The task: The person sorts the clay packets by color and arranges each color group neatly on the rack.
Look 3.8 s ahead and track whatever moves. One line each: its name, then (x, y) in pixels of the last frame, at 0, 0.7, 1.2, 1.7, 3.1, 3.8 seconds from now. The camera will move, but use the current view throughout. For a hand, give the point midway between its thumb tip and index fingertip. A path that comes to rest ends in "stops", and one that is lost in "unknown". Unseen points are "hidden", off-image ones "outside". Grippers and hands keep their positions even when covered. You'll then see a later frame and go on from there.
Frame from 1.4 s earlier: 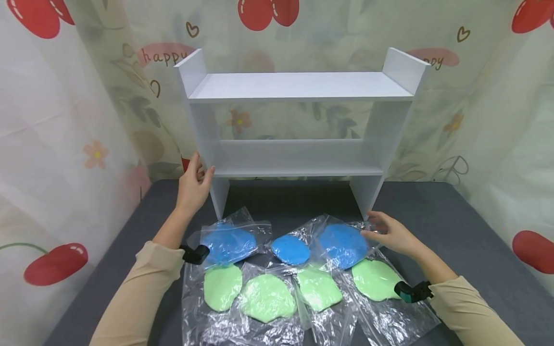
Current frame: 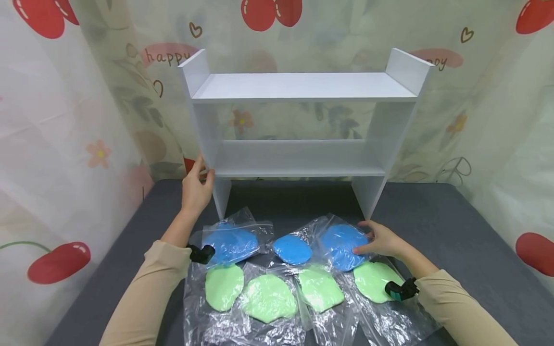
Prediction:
large blue clay packet: (345, 246) (347, 243) (352, 231) (357, 218) (309, 142) (288, 84)
right hand: (352, 235) (355, 231) (363, 220) (371, 206) (337, 132) (314, 81)

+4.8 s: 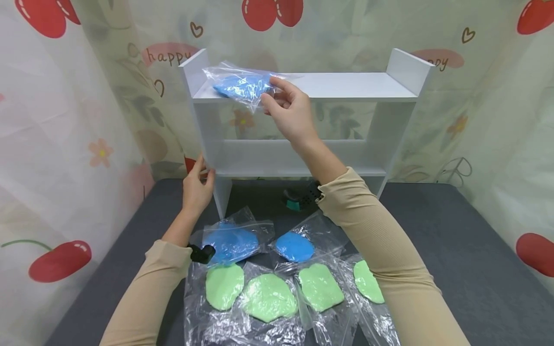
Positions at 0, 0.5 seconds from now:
right hand: (265, 91) (249, 96)

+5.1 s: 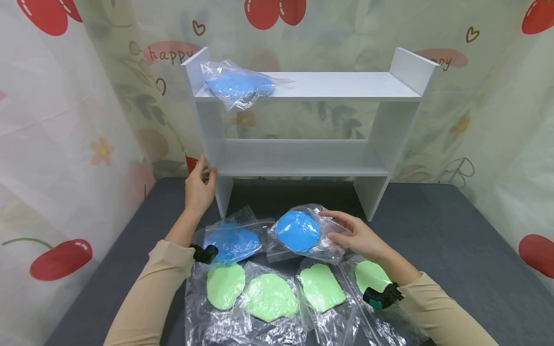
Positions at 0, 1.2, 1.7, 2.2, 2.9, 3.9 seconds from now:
small blue clay packet: (300, 232) (305, 201) (310, 176) (317, 142) (319, 90) (325, 55)
right hand: (322, 223) (333, 194) (342, 171) (354, 141) (356, 95) (357, 65)

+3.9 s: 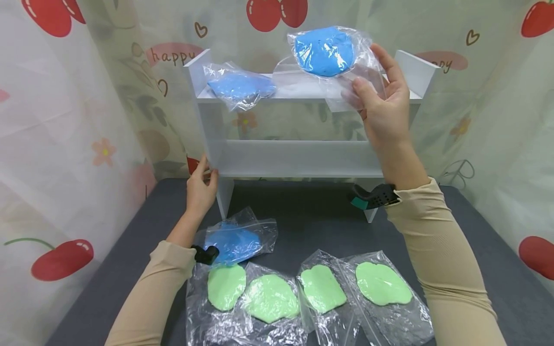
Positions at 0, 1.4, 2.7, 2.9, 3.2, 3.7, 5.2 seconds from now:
small blue clay packet: (326, 57) (295, 77) stops
right hand: (358, 67) (316, 91) (316, 150) (311, 165) (304, 182) (291, 206) (260, 227)

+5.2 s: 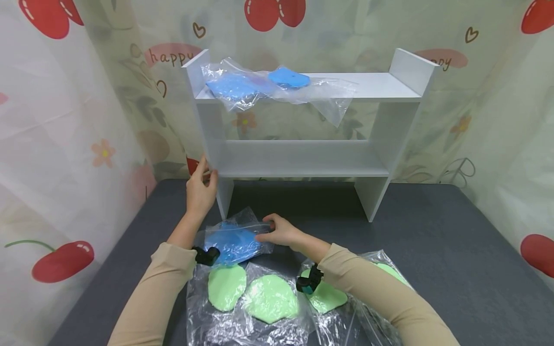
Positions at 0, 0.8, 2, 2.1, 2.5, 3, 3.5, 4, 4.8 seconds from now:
blue clay packet with specks: (234, 244) (232, 243) (240, 247) (242, 245) (249, 241) (261, 239) (266, 233) (273, 222) (280, 211)
right hand: (260, 227) (256, 235) (266, 243) (267, 241) (271, 225) (279, 220) (286, 221) (294, 213) (306, 203)

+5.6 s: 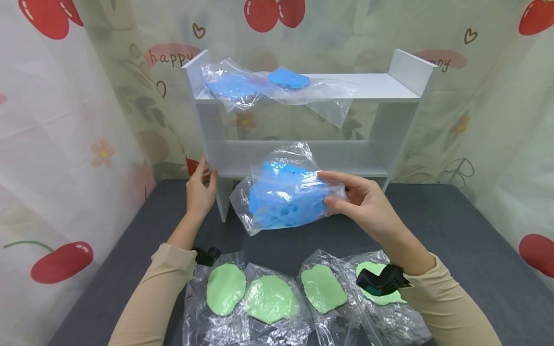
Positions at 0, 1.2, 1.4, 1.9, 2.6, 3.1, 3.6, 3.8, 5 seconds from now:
blue clay packet with specks: (288, 195) (302, 117) (312, 101) (334, 78) (359, 71) (358, 77) stops
right hand: (321, 189) (351, 108) (358, 94) (376, 75) (389, 71) (390, 78) (376, 87) (377, 86) (408, 118)

